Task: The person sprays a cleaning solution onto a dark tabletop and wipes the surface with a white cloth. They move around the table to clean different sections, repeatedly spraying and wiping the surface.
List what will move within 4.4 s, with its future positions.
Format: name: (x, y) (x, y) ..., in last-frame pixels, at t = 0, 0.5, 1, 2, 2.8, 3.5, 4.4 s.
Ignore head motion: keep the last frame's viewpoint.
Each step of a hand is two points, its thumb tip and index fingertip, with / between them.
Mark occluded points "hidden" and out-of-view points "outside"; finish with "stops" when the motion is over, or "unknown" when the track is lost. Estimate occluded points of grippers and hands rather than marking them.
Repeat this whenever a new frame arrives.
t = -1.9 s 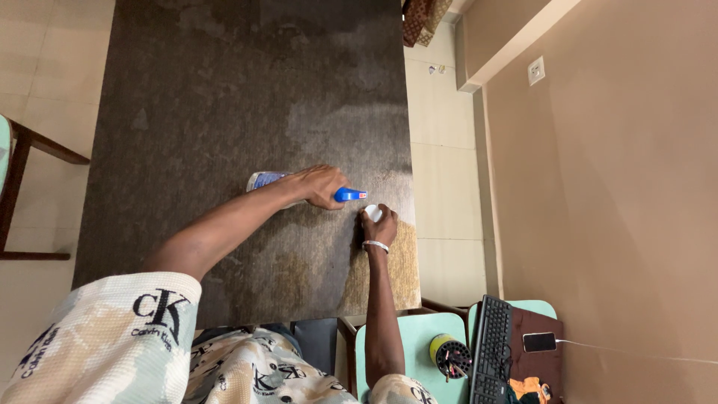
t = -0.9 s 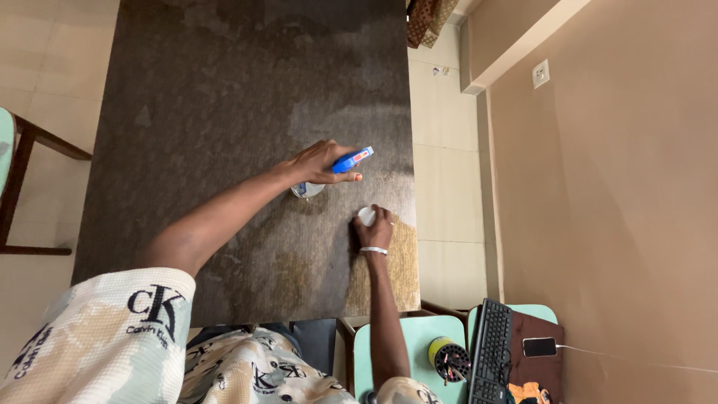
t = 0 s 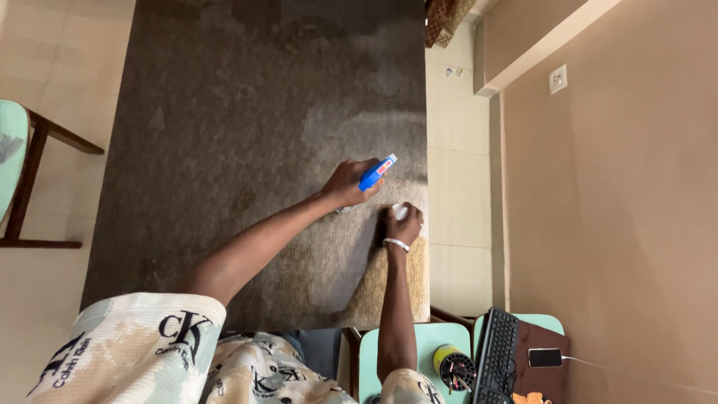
wadded white cloth: (399, 212) (378, 206) (368, 204) (388, 184) (426, 198) (423, 196) (406, 221)
right hand: (391, 209)/(406, 204) (368, 206)/(386, 195) (358, 206)/(375, 191) (378, 187)/(396, 177) (415, 196)/(432, 193) (413, 194)/(431, 190) (395, 217)/(415, 217)

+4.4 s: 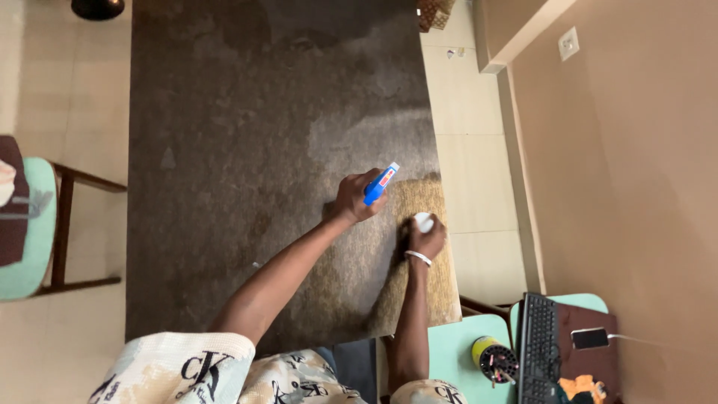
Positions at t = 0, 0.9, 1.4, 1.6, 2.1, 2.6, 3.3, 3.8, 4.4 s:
spray bottle with blue nozzle: (372, 194) (370, 195) (372, 194) (366, 197) (339, 201) (312, 180) (317, 187) stops
wadded white cloth: (423, 222) (409, 221) (402, 212) (385, 215) (396, 197) (409, 194) (383, 186) (353, 191) (380, 215)
left hand: (382, 192)/(383, 182) (380, 192)/(379, 182) (382, 191)/(382, 182) (378, 194)/(381, 184) (352, 197)/(356, 189) (323, 177)/(325, 167) (328, 183)/(329, 174) stops
right hand: (411, 219)/(432, 216) (401, 221)/(419, 213) (391, 212)/(410, 204) (376, 217)/(394, 204) (387, 198)/(406, 190) (399, 196)/(415, 187) (374, 190)/(392, 177) (346, 194)/(361, 180) (369, 218)/(389, 208)

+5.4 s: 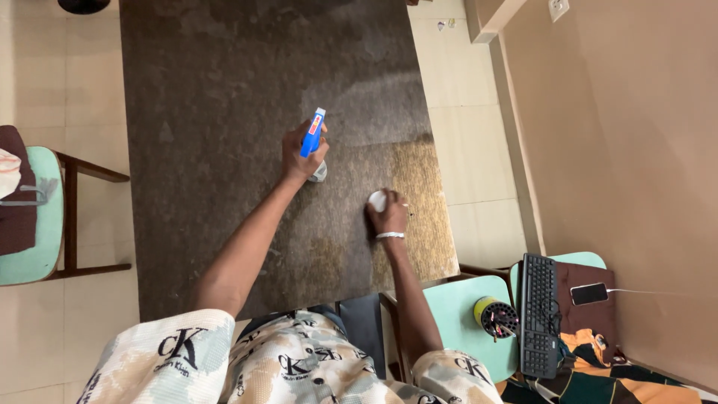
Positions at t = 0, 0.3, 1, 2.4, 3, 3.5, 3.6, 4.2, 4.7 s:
spray bottle with blue nozzle: (313, 145) (313, 147) (316, 153) (313, 158) (318, 162) (332, 189) (335, 190) (336, 190) (349, 196)
wadded white cloth: (377, 201) (426, 205) (440, 199) (453, 236) (427, 255) (432, 230) (446, 225) (451, 224) (441, 233)
left hand: (322, 139)/(322, 129) (321, 143)/(321, 132) (326, 147)/(327, 138) (322, 153)/(324, 144) (326, 158)/(330, 147) (344, 183)/(348, 175) (345, 186)/(349, 179) (346, 186)/(351, 178) (358, 191)/(363, 184)
right hand: (369, 207)/(385, 191) (415, 206)/(435, 198) (431, 200)/(448, 192) (442, 234)/(460, 232) (416, 254)/(434, 250) (422, 231)/(441, 224) (436, 225)/(455, 218) (440, 223)/(457, 219) (431, 233)/(450, 228)

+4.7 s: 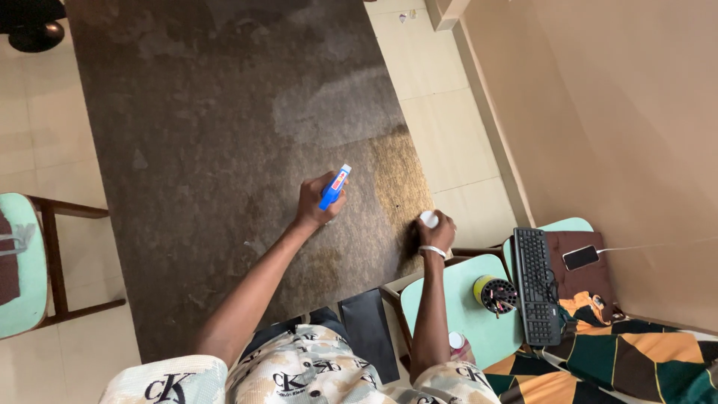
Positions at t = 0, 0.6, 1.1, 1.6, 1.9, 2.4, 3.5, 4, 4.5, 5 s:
spray bottle with blue nozzle: (331, 195) (346, 206) (345, 208) (340, 237) (329, 257) (340, 256) (296, 297) (197, 305) (140, 303) (152, 286)
wadded white cloth: (429, 219) (436, 215) (422, 248) (427, 260) (441, 256) (434, 262) (337, 277) (277, 293) (266, 277) (219, 287)
left hand: (339, 189)/(343, 182) (355, 202)/(359, 195) (355, 203)/(358, 196) (352, 233)/(354, 227) (341, 253)/(345, 246) (351, 252)/(355, 245) (309, 298)/(312, 283) (209, 301)/(209, 290) (153, 297)/(151, 287) (159, 276)/(158, 264)
right hand: (419, 221)/(436, 213) (426, 216)/(443, 210) (412, 247)/(431, 241) (417, 261)/(434, 253) (431, 253)/(448, 250) (426, 259)/(443, 254) (327, 277)/(342, 265) (266, 298)/(281, 283) (257, 282)/(269, 263) (216, 294)/(225, 273)

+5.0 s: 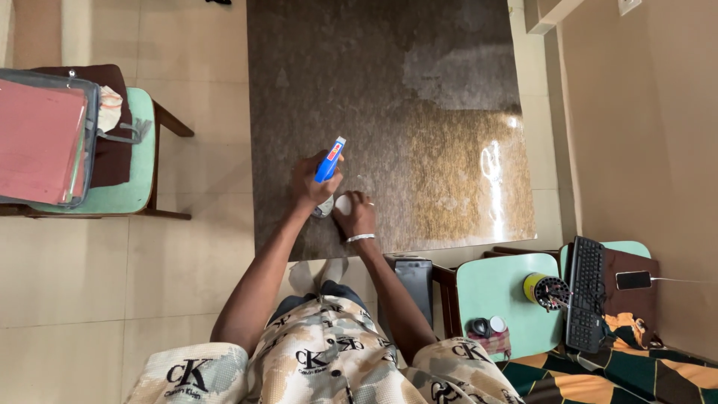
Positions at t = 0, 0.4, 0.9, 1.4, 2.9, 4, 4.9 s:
spray bottle with blue nozzle: (328, 175) (325, 172) (328, 167) (336, 161) (321, 189) (278, 204) (254, 183)
wadded white cloth: (343, 204) (406, 177) (381, 186) (440, 199) (356, 195) (320, 225) (301, 227)
left hand: (335, 168)/(338, 157) (333, 165)/(337, 155) (337, 162)/(340, 151) (346, 154)/(347, 142) (331, 187)/(333, 175) (285, 212)/(285, 199) (265, 186)/(271, 177)
right hand: (339, 210)/(351, 193) (395, 180)/(412, 168) (371, 191)/(386, 177) (432, 198)/(449, 192) (347, 198)/(363, 188) (310, 220)/(331, 213) (290, 223)/(312, 219)

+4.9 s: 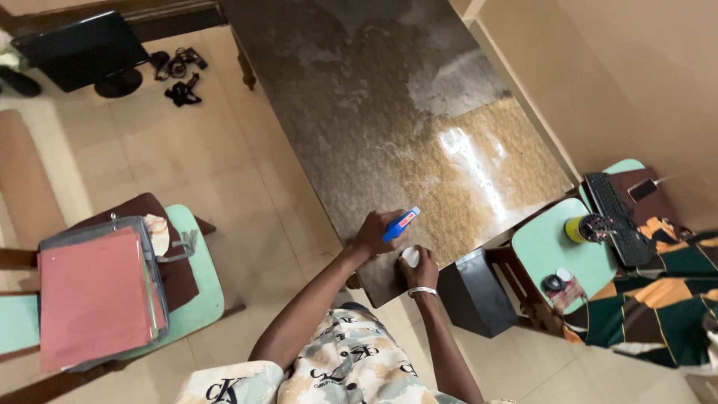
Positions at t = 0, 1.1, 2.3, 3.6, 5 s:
spray bottle with blue nozzle: (393, 231) (393, 166) (326, 69) (316, 11) outside
wadded white cloth: (411, 257) (413, 226) (356, 158) (361, 100) (341, 79)
left hand: (404, 230)/(405, 221) (403, 167)/(402, 159) (334, 66)/(340, 61) (325, 11)/(325, 8) outside
right hand: (400, 258)/(416, 247) (405, 226)/(419, 221) (346, 155)/(362, 154) (356, 94)/(371, 95) (336, 76)/(351, 77)

